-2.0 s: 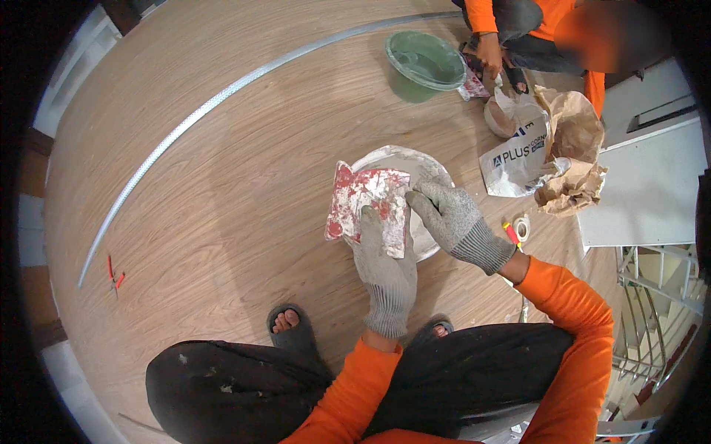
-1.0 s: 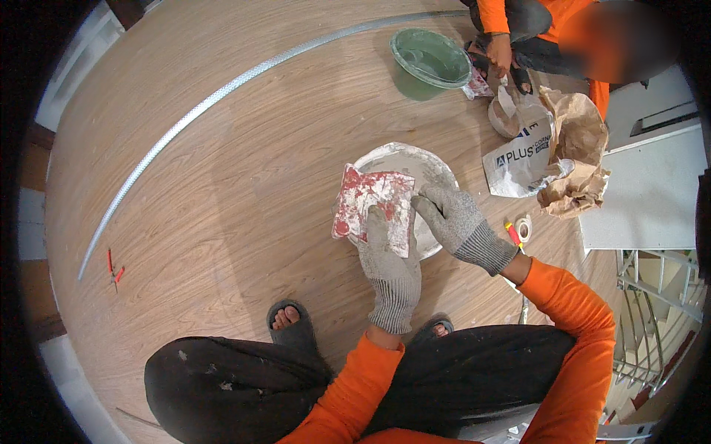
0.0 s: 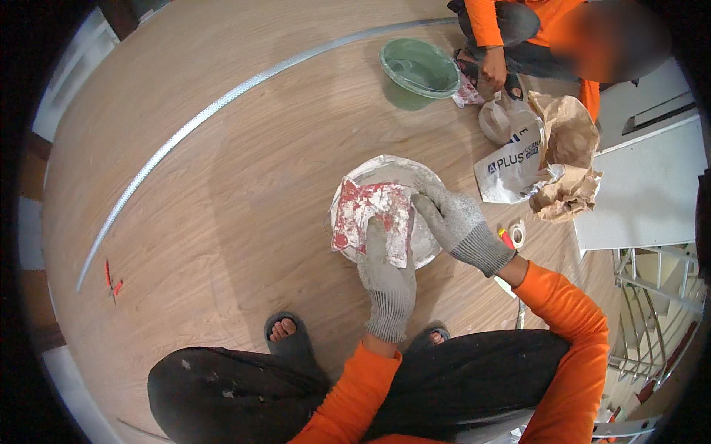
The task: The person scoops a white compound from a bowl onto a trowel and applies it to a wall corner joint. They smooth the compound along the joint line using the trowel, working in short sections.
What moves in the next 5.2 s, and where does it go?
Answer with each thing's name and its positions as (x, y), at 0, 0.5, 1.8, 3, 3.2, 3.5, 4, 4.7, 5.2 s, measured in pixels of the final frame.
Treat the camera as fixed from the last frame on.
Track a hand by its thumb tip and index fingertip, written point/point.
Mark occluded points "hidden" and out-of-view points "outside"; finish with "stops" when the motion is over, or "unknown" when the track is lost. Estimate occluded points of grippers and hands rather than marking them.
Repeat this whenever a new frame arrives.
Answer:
left hand: (388, 231)/(375, 214) (394, 240)/(373, 218) (399, 237)/(370, 218) (400, 247)/(370, 219) (398, 243)/(375, 219) (394, 242)/(371, 218) (394, 237)/(375, 216) (390, 238)/(373, 218) (394, 242)/(372, 221)
right hand: (419, 204)/(423, 206) (412, 221)/(413, 217) (409, 225)/(408, 216) (409, 231)/(410, 224) (415, 213)/(416, 205) (410, 226)/(409, 217) (413, 216)/(413, 206) (415, 215)/(417, 208) (411, 229)/(411, 222)

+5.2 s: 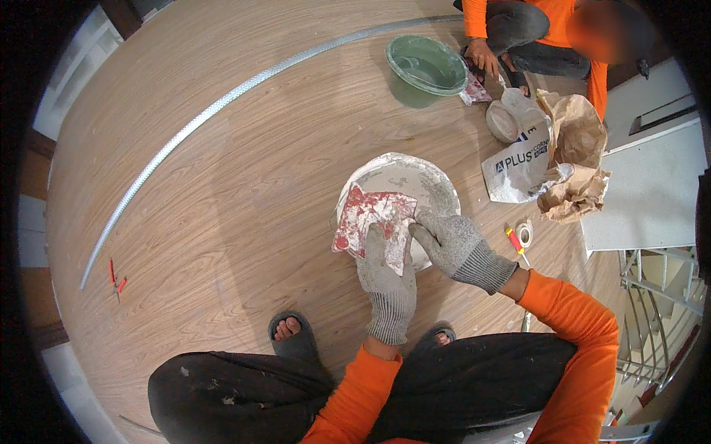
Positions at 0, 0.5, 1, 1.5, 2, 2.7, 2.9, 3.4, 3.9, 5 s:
right hand: (416, 231)/(416, 224) (420, 223)/(423, 215) (417, 231)/(419, 223) (416, 231)/(418, 225) (421, 219)/(423, 211) (431, 209)/(431, 202) (420, 223)/(421, 216) (420, 222)/(422, 213) (418, 234)/(418, 227) (423, 219)/(425, 210)

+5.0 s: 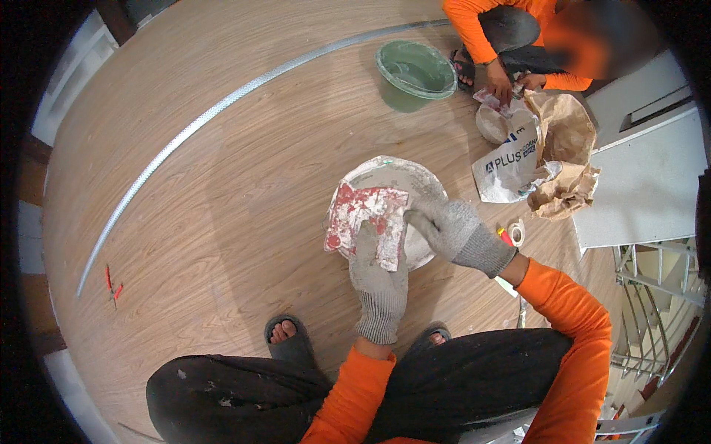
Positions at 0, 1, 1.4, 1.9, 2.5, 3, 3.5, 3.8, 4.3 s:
red plastic scraper crusted with plaster: (367, 221) (365, 210) (366, 215) (361, 212) (359, 210) (357, 209) (363, 218) stops
red utility knife: hidden hidden hidden (445, 215) (454, 230) (423, 201) hidden hidden hidden
left hand: (398, 247)/(371, 219) (371, 220)/(373, 210) (362, 228)/(356, 214) (347, 223)/(357, 202) (354, 221)/(355, 202) (363, 224)/(356, 203) (371, 226)/(364, 211) (362, 224)/(365, 208) (387, 242)/(365, 217)
right hand: (412, 218)/(414, 210) (417, 206)/(419, 203) (411, 206)/(419, 212) (428, 185)/(423, 189) (425, 185)/(423, 204) (434, 214)/(426, 200) (406, 221)/(404, 205) stops

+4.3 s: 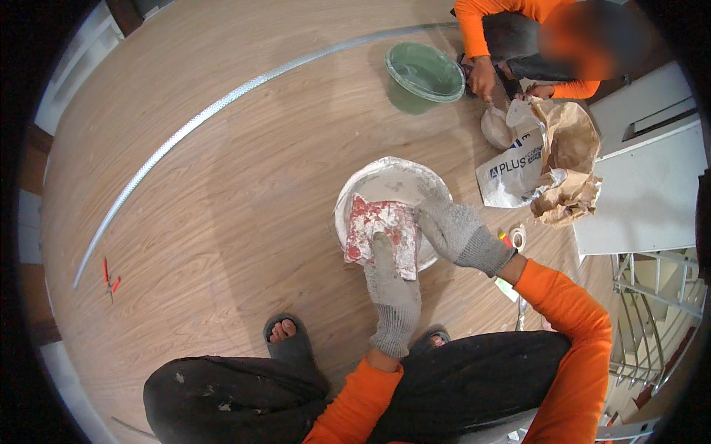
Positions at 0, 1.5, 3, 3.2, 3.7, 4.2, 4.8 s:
red plastic scraper crusted with plaster: (380, 232) (383, 232) (384, 228) (389, 226) (428, 248) (411, 230) (408, 218)
red utility knife: hidden hidden (447, 224) (458, 227) (452, 211) (475, 201) (463, 201)
left hand: (401, 256)/(379, 232) (372, 239)/(382, 222) (377, 243)/(376, 220) (382, 244)/(383, 219) (400, 231)/(396, 212) (378, 229)/(383, 216) (389, 232)/(381, 222)
right hand: (422, 230)/(416, 213) (426, 228)/(429, 220) (413, 235)/(425, 224) (423, 227)/(433, 224) (434, 217)/(430, 204) (442, 200)/(444, 194) (435, 205)/(442, 186)

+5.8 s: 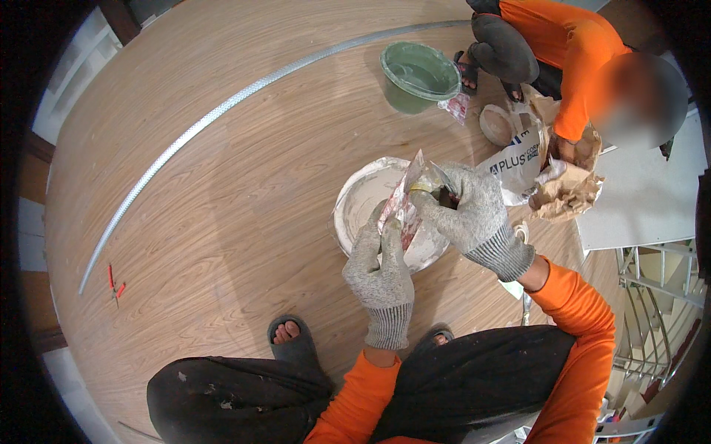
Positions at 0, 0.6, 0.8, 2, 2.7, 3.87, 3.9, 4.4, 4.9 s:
red plastic scraper crusted with plaster: (404, 202) (408, 197) (412, 200) (414, 205) (395, 208) (359, 176) (372, 187) (392, 200) (413, 187)
red utility knife: (442, 195) (441, 207) (443, 205) (451, 194) (449, 184) hidden hidden (415, 166) (435, 189)
left hand: (392, 227)/(381, 207) (405, 230)/(393, 208) (403, 229)/(393, 207) (397, 221)/(389, 208) (372, 220)/(376, 221) (370, 195)/(360, 177) (373, 193)/(364, 177) (372, 195)/(375, 184) (407, 214)/(395, 193)
right hand: (413, 203)/(425, 185) (415, 214)/(421, 195) (416, 214)/(424, 195) (425, 200)/(434, 187) (427, 189)/(432, 183) (313, 65)/(323, 61) (314, 64)/(325, 60) (400, 178)/(405, 162) (420, 196)/(421, 173)

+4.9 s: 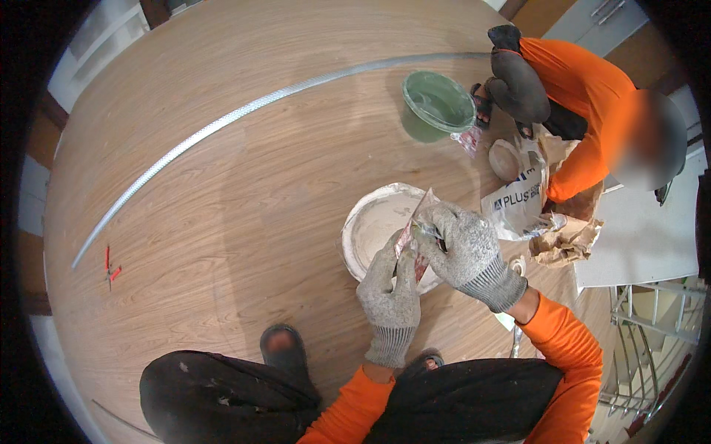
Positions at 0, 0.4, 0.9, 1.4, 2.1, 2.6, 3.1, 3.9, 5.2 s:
red plastic scraper crusted with plaster: (413, 231) (423, 248) (426, 243) (401, 236) (411, 238) (412, 214) (361, 222) (353, 225) (392, 236)
red utility knife: (434, 234) (439, 227) (477, 190) (467, 209) (472, 214) (473, 228) (437, 235) (412, 280) (447, 210)
left hand: (406, 257)/(396, 234) (412, 249)/(410, 239) (407, 251)/(403, 244) (367, 237)/(375, 233) (386, 235)/(384, 223) (412, 249)/(387, 213) (354, 242)/(363, 221) (348, 244)/(351, 221) (378, 249)/(383, 230)
right hand: (419, 240)/(423, 218) (436, 237)/(444, 214) (471, 190)/(483, 185) (454, 213)/(456, 212) (447, 195)/(445, 203) (439, 211)/(443, 221) (438, 240)/(434, 229) (427, 286)/(420, 263) (449, 224)/(453, 205)

